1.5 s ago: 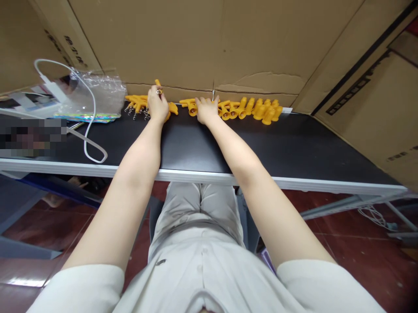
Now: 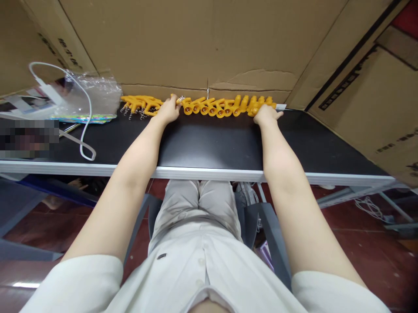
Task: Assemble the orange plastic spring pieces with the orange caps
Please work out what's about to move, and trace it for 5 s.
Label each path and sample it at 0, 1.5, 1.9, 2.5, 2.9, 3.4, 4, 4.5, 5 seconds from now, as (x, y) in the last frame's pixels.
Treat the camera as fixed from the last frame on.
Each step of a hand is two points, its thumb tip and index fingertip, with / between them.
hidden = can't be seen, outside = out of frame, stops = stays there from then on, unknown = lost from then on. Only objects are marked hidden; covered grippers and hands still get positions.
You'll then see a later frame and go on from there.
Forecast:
orange T-handle spring piece: (176, 102) (195, 109) (195, 106) stops
orange plastic cap: (257, 113) (215, 108) (216, 107) stops
left hand: (179, 107)/(180, 100) (191, 113)/(194, 108) (193, 110)/(196, 105) (193, 110)/(195, 103) (194, 110)/(197, 104) (194, 110)/(196, 103) (193, 110)/(196, 103) stops
right hand: (247, 104)/(257, 111) (208, 111)/(218, 108) (216, 91)/(218, 113) (213, 96)/(219, 108) (224, 85)/(218, 114) (215, 90)/(219, 110) (211, 102)/(219, 108) (210, 93)/(215, 105) (216, 96)/(217, 105)

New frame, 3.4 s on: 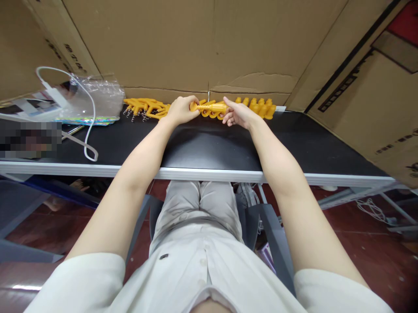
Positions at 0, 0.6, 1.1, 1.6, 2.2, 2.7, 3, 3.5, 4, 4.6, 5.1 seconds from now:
orange T-handle spring piece: (196, 107) (196, 106) (195, 107) (196, 106) (197, 105) (197, 107) (196, 106) (196, 105) (198, 107) (197, 103) (210, 102)
orange plastic cap: (217, 107) (216, 107) (215, 107) (216, 107) (217, 107) (216, 109) (215, 106) (215, 105) (213, 107) (217, 105) (229, 100)
left hand: (195, 112)/(197, 106) (194, 112)/(197, 106) (194, 112)/(196, 105) (195, 113)/(196, 103) (198, 113)/(197, 102) (198, 112)/(196, 104) (197, 111)/(195, 103) (199, 111)/(197, 102) (199, 116)/(197, 104) (198, 110)/(199, 100) (181, 111)/(182, 97)
right hand: (216, 93)/(220, 112) (212, 104)/(220, 110) (211, 95)/(215, 108) (217, 98)/(218, 107) (218, 98)/(220, 109) (215, 95)/(217, 113) (216, 90)/(215, 112) (211, 110)/(213, 102) (211, 109)/(213, 108) (210, 109)/(216, 104) (227, 88)/(232, 93)

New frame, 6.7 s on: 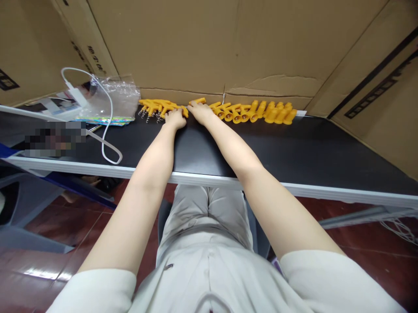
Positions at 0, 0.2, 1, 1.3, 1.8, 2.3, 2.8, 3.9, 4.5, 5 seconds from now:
orange plastic cap: (195, 108) (195, 109) (196, 111) (201, 115) stops
orange T-handle spring piece: hidden hidden (179, 109) (176, 101) (170, 91) (171, 91) (170, 89) (170, 89) (171, 88) (178, 87)
left hand: (183, 119)/(180, 112) (183, 121)/(181, 112) (183, 109)/(175, 107) (177, 108)/(174, 100) (172, 93)/(172, 90) (172, 93)/(182, 96) (171, 89)/(174, 88) (172, 88)/(175, 86) (173, 85)/(176, 87) (173, 78)/(182, 85)
right hand: (193, 110)/(189, 110) (191, 111)/(185, 109) (194, 114)/(194, 109) (196, 117)/(193, 108) (236, 114)/(226, 105) (267, 114)/(264, 107) (257, 115)/(257, 106) (239, 119)/(233, 114) (269, 121)/(267, 111) (259, 122)/(265, 118)

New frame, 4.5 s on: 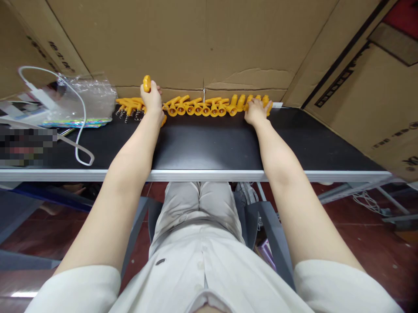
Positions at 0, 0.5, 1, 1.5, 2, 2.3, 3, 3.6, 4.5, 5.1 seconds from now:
orange T-handle spring piece: (147, 84) (154, 83) (167, 88) (179, 97) (186, 101) (193, 109) stops
orange plastic cap: (248, 110) (247, 111) (244, 110) (215, 112) (212, 111) (215, 110) (213, 109) (213, 108) (215, 106) (213, 104)
left hand: (149, 81)/(152, 83) (148, 73)/(158, 80) (167, 85)/(166, 79) (181, 90)/(177, 85) (183, 97)/(185, 88) (193, 112)/(197, 106) (189, 113)/(193, 106) (190, 113)/(193, 106) (191, 113)/(195, 105) (195, 113)/(193, 103)
right hand: (248, 113)/(246, 103) (240, 115)/(246, 111) (242, 118)/(246, 109) (218, 115)/(214, 110) (210, 116)/(208, 111) (210, 115)/(211, 107) (210, 95)/(217, 114) (210, 98)/(217, 109) (214, 89)/(216, 111) (212, 93)/(214, 106)

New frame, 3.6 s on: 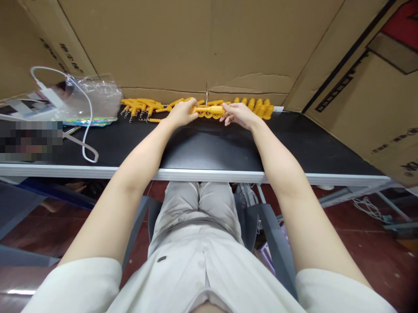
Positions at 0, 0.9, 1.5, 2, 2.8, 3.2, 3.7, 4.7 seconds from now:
right hand: (214, 100)/(220, 111) (217, 92)/(219, 114) (216, 96)/(217, 109) (213, 108)/(219, 105) (213, 96)/(219, 111) (214, 93)/(218, 112) (216, 113)/(219, 102) (215, 100)/(221, 106)

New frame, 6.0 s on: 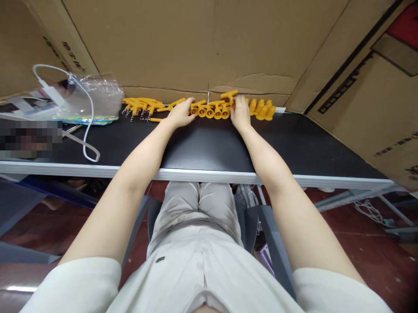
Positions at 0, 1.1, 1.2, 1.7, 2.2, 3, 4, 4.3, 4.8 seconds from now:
orange T-handle spring piece: (157, 120) (157, 120) (157, 120) (157, 120) (158, 117) (174, 93) (190, 103) (197, 107) (199, 106)
orange plastic cap: (260, 113) (260, 113) (260, 113) (259, 111) (259, 110) (253, 103) (223, 108) (219, 106) (218, 106)
left hand: (193, 117)/(196, 101) (193, 118)/(196, 107) (193, 118)/(196, 107) (193, 118)/(196, 110) (168, 123)/(167, 113) (166, 85)/(175, 83) (190, 91)/(194, 90) (201, 110)/(202, 100) (198, 112)/(198, 104)
right hand: (228, 108)/(227, 100) (253, 118)/(257, 106) (254, 119)/(256, 108) (257, 114)/(260, 110) (256, 119)/(260, 111) (247, 106)/(252, 102) (216, 112)/(217, 106) (216, 112)/(215, 104) (214, 112)/(213, 103)

